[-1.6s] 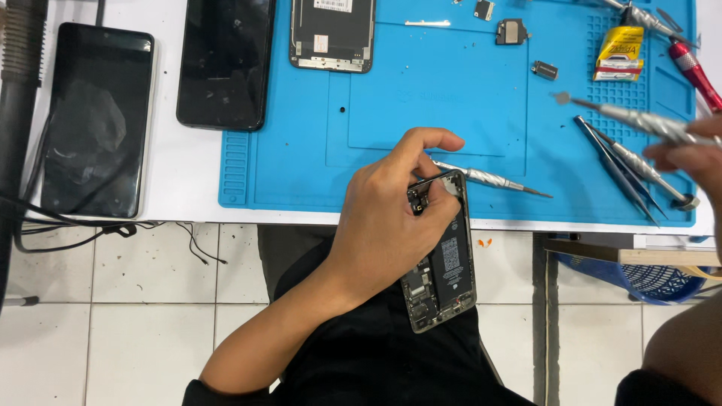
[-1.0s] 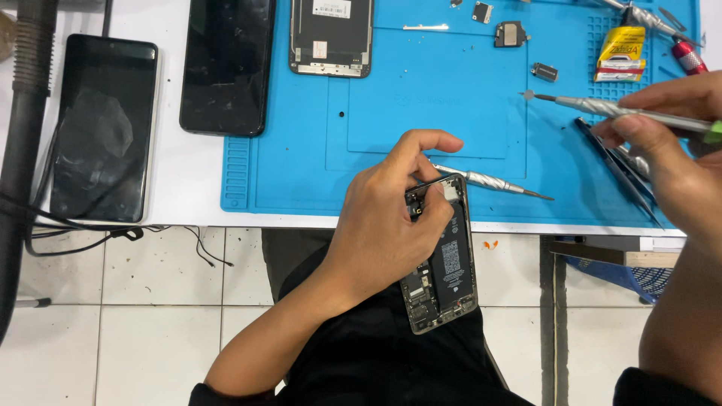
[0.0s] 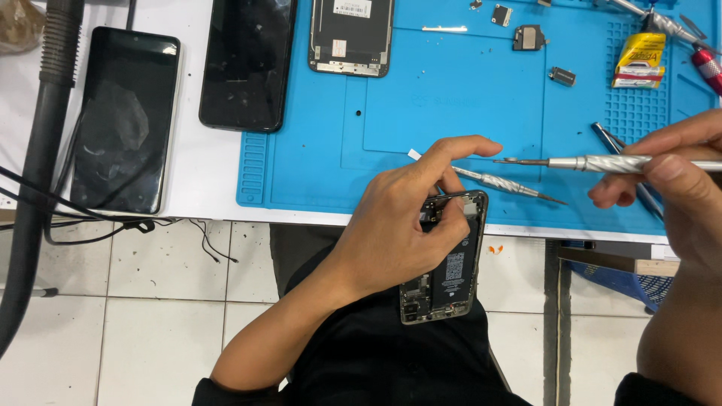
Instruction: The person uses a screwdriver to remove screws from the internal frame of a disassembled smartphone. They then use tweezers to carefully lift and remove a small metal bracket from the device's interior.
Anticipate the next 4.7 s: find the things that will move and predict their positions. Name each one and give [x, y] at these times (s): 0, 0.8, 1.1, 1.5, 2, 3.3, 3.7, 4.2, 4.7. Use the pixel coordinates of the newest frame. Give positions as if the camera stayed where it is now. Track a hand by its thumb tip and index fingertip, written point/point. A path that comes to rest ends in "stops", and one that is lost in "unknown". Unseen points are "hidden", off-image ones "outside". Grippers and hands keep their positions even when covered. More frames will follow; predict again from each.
silver precision screwdriver: [618, 165] [617, 164] [620, 165] [619, 163] [619, 163] [577, 239] [561, 242] [561, 236] [556, 232]
left hand: [455, 205]/[498, 152] [457, 206]/[492, 155] [458, 205]/[493, 159] [458, 205]/[492, 159] [458, 205]/[492, 159] [454, 204]/[477, 151] stops
right hand: [655, 157]/[625, 147] [653, 156]/[618, 149] [651, 157]/[616, 151] [651, 157]/[621, 147] [654, 157]/[630, 144] [583, 266]/[578, 234] [578, 261]/[562, 247] [529, 277]/[552, 202] [521, 263]/[579, 243]

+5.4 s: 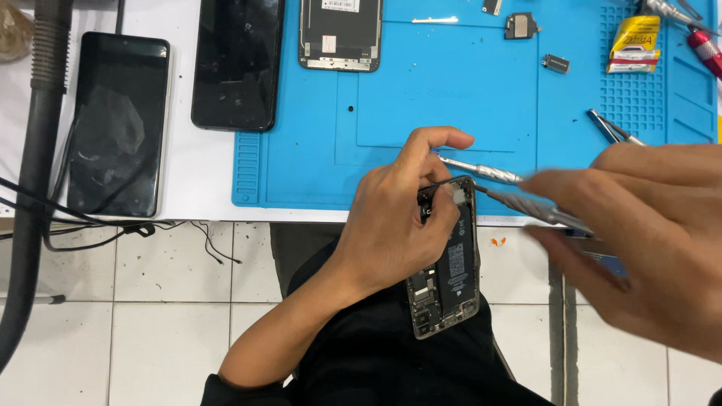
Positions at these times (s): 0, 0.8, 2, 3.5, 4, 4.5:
opened smartphone with exposed battery: [441, 258] [478, 250] [575, 330] [474, 277] [474, 284] [477, 291]
silver precision screwdriver: [553, 215] [658, 164] [628, 231] [608, 63] [606, 294] [581, 313]
small dark rectangular metal part: [555, 63] [555, 63] [555, 63] [562, 59] [527, 231] hidden
left hand: [443, 189]/[465, 144] [473, 180]/[480, 140] [501, 206]/[514, 201] [442, 164]/[475, 186] [464, 187]/[483, 209] [473, 208]/[498, 220]
right hand: [521, 253]/[526, 176] [676, 187]/[670, 180] [551, 240]/[615, 283] [568, 62]/[575, 42] [548, 247]/[541, 213] [550, 266]/[520, 228]

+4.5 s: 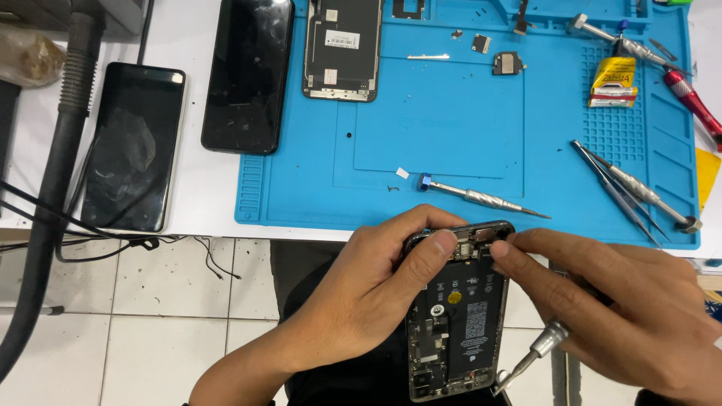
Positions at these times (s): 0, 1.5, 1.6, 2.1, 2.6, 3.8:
opened smartphone with exposed battery: [455, 312] [486, 322] [488, 324] [485, 324] [487, 329] [476, 328]
silver precision screwdriver: [553, 335] [573, 283] [571, 284] [559, 288] [564, 275] [554, 280]
left hand: [450, 236]/[476, 246] [480, 283]/[495, 268] [481, 286]/[496, 269] [480, 287]/[493, 265] [484, 300]/[488, 273] [478, 294]/[483, 271]
right hand: [526, 290]/[497, 255] [504, 289]/[503, 284] [503, 290]/[504, 285] [507, 284]/[502, 285] [514, 292]/[527, 295] [503, 288]/[518, 296]

